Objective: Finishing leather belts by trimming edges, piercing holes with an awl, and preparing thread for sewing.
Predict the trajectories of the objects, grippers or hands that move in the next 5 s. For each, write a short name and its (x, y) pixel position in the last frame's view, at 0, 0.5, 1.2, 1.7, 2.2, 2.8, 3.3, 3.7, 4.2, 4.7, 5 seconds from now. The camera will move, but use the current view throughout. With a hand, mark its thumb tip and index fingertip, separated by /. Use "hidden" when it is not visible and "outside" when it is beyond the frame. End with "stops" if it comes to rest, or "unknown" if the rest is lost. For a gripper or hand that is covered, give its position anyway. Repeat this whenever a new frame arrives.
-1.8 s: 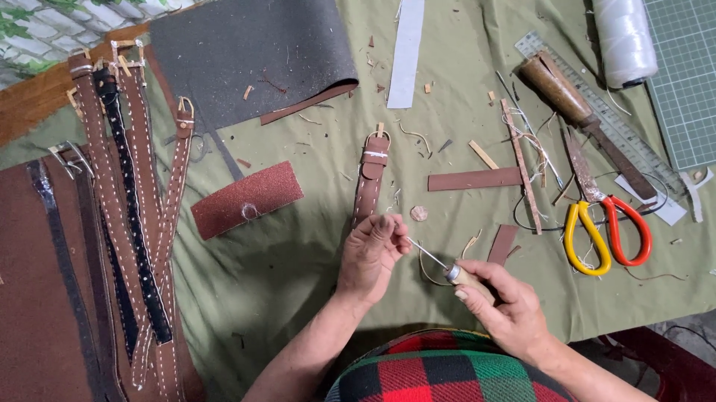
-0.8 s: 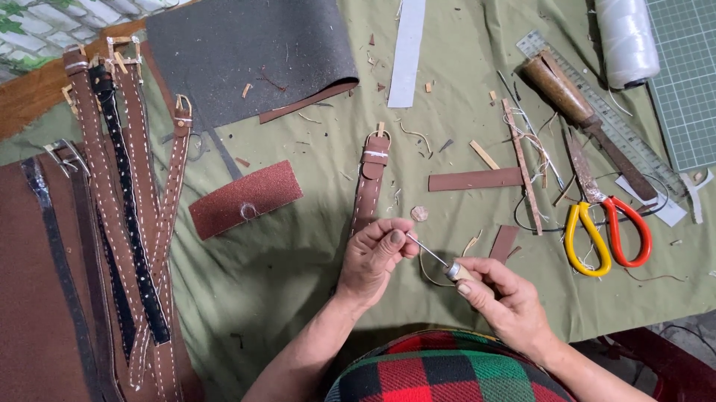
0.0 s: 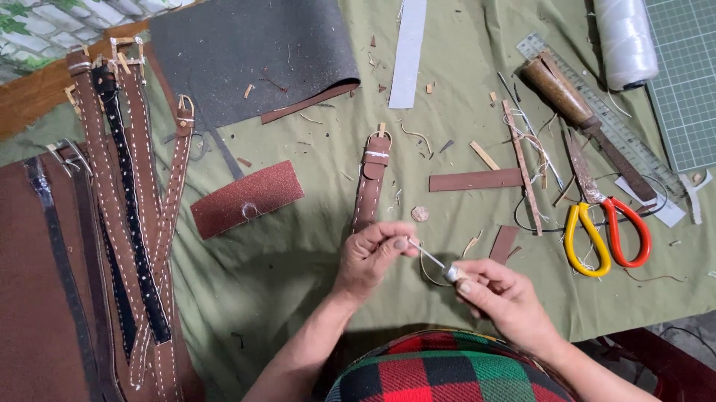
right hand: (461, 287)/(449, 271) (458, 295)/(462, 264) (459, 294)/(460, 266) (464, 285)/(451, 270) (464, 288)/(449, 278) (460, 296)/(455, 270) stops

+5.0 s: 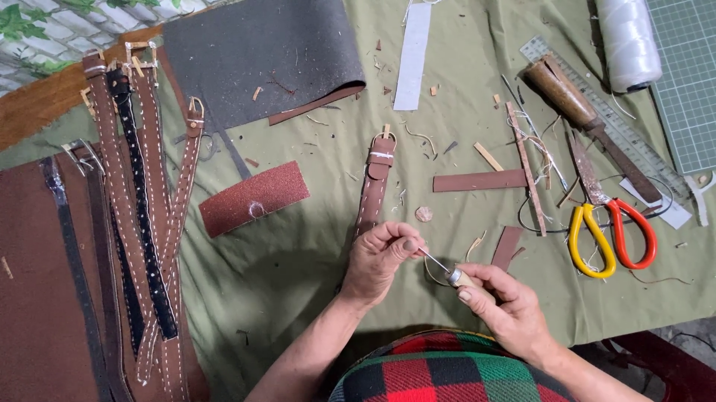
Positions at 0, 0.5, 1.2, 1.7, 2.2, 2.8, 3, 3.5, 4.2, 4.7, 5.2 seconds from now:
wooden-handled awl: (458, 278) (457, 276) (458, 276) (457, 270) (461, 267) (458, 263) (466, 262) (463, 247) (458, 245) (454, 245) (448, 251)
tiny round brown leather piece: (417, 248) (411, 240) (414, 239) (414, 233) (415, 226) (418, 227) (427, 227) (419, 205) (412, 204) (413, 213) (405, 216)
left hand: (416, 241)/(418, 239) (408, 245)/(412, 235) (412, 236)/(420, 240) (410, 236)/(415, 226) (414, 234)/(423, 207) (416, 225)/(427, 213) (424, 225)/(431, 221) (414, 213)/(428, 192) (407, 204)/(416, 198) (411, 210)/(415, 204) (403, 214)/(418, 211)
right hand: (464, 295)/(456, 271) (464, 296)/(460, 270) (463, 295)/(459, 269) (464, 286)/(456, 265) (467, 281)/(459, 263) (467, 274)/(455, 259) (473, 281)/(467, 256) (472, 258)/(460, 246) (464, 260)/(458, 238) (459, 263)/(459, 237) (465, 250)/(447, 258)

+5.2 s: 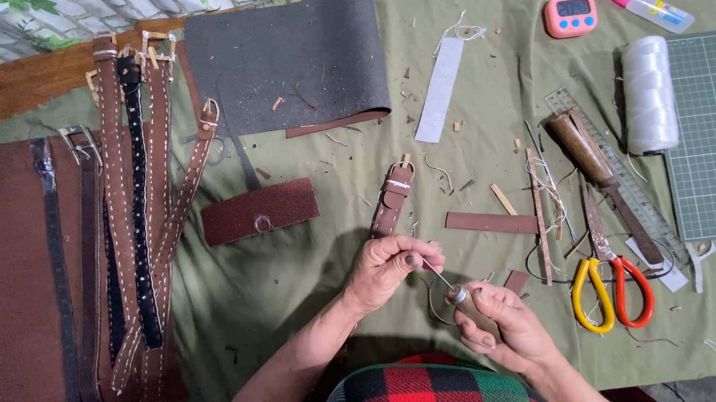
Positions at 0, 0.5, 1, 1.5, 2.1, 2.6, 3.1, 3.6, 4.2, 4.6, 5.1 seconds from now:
tiny round brown leather piece: (422, 258) (424, 247) (425, 256) (420, 250) (419, 246) (420, 242) (420, 237) (421, 242) (424, 246) (419, 242) (419, 243)
left hand: (421, 257)/(435, 254) (421, 252)/(430, 243) (423, 252)/(432, 246) (421, 253)/(420, 246) (421, 255)/(422, 240) (417, 247)/(430, 232) (416, 246)/(430, 233) (420, 252)/(431, 222) (422, 246)/(425, 241) (413, 245)/(426, 235) (420, 255)/(430, 232)
right hand: (476, 297)/(456, 302) (473, 300)/(459, 287) (467, 305)/(457, 285) (463, 303)/(454, 282) (469, 299)/(456, 288) stops

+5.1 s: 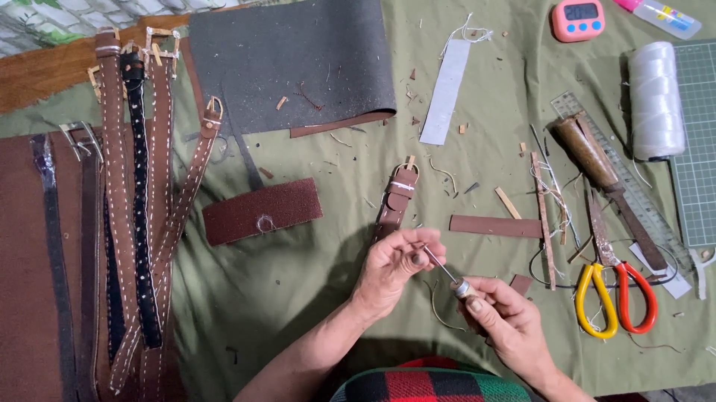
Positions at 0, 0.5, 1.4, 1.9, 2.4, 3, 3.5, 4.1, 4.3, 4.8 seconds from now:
tiny round brown leather piece: (424, 246) (425, 243) (427, 241) (424, 243) (425, 240) (426, 241) (424, 241) (424, 245) (420, 238) (404, 225)
left hand: (425, 258)/(435, 235) (427, 255)/(434, 230) (425, 247)/(434, 232) (423, 247)/(437, 234) (423, 244)/(432, 234) (420, 245)/(435, 229) (418, 244)/(432, 234) (422, 243)/(429, 235) (415, 235)/(424, 230) (402, 223)/(404, 211)

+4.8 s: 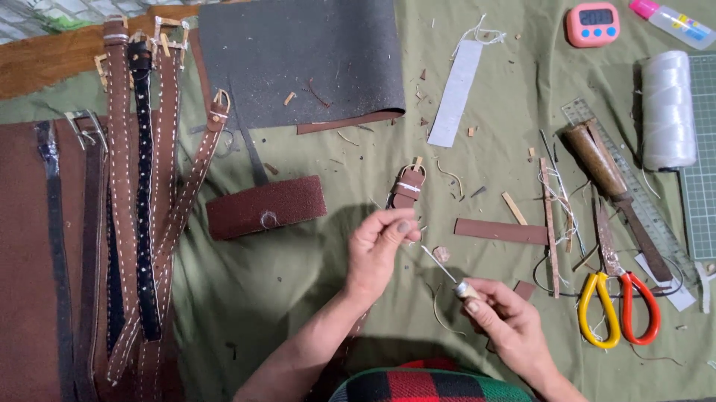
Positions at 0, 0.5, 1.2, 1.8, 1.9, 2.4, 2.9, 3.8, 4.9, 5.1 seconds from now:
wooden-handled awl: (464, 290) (517, 263) (479, 287) (478, 286) (478, 286) (478, 287) (476, 287) (470, 297) (473, 289) (473, 295)
tiny round brown leather piece: (409, 227) (416, 218) (432, 241) (432, 241) (433, 242) (433, 242) (430, 244) (430, 255) (435, 250) (437, 256)
left hand: (408, 225)/(410, 213) (401, 219)/(419, 210) (426, 242)/(437, 231) (425, 243)/(437, 233) (426, 243)/(436, 233) (426, 244)/(433, 234) (423, 241)/(435, 239) (430, 258)/(436, 251) (432, 249)/(439, 241) (435, 255)/(441, 248)
right hand: (471, 306)/(462, 287) (515, 279)/(524, 260) (482, 307)/(487, 282) (480, 308)/(486, 281) (481, 308)/(487, 280) (481, 308)/(486, 280) (478, 308)/(487, 281) (486, 305)/(466, 297) (468, 307)/(486, 283) (468, 315)/(483, 288)

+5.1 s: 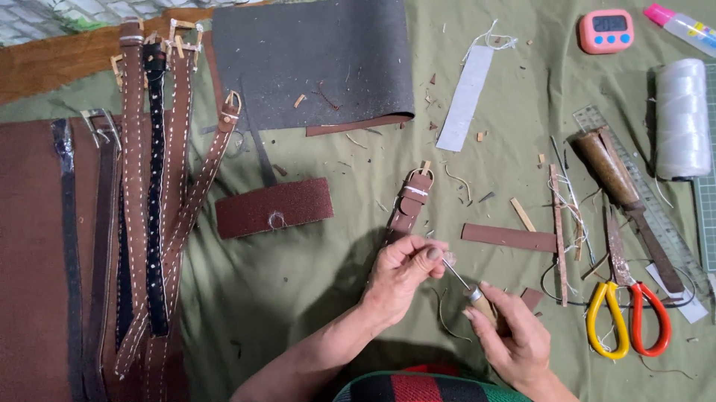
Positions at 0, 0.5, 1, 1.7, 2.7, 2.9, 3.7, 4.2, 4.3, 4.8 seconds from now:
wooden-handled awl: (475, 296) (468, 296) (472, 296) (471, 290) (467, 292) (468, 294) (468, 292) (463, 293) stops
tiny round brown leather piece: (440, 256) (432, 252) (442, 260) (439, 255) (430, 249) (435, 258) (431, 246) (429, 250) (428, 244) (428, 245)
left hand: (438, 254)/(444, 248) (430, 254)/(443, 248) (438, 258)/(445, 248) (436, 254)/(445, 245) (428, 257)/(449, 239) (435, 257)/(438, 248) (432, 250)/(448, 246) (428, 254)/(440, 247) (423, 247)/(446, 241) (423, 245)/(442, 244)
right hand: (470, 315)/(485, 288) (477, 310)/(462, 296) (472, 318)/(484, 289) (468, 312)/(483, 283) (472, 312)/(468, 287) (468, 315)/(475, 288) (478, 305)/(461, 291) stops

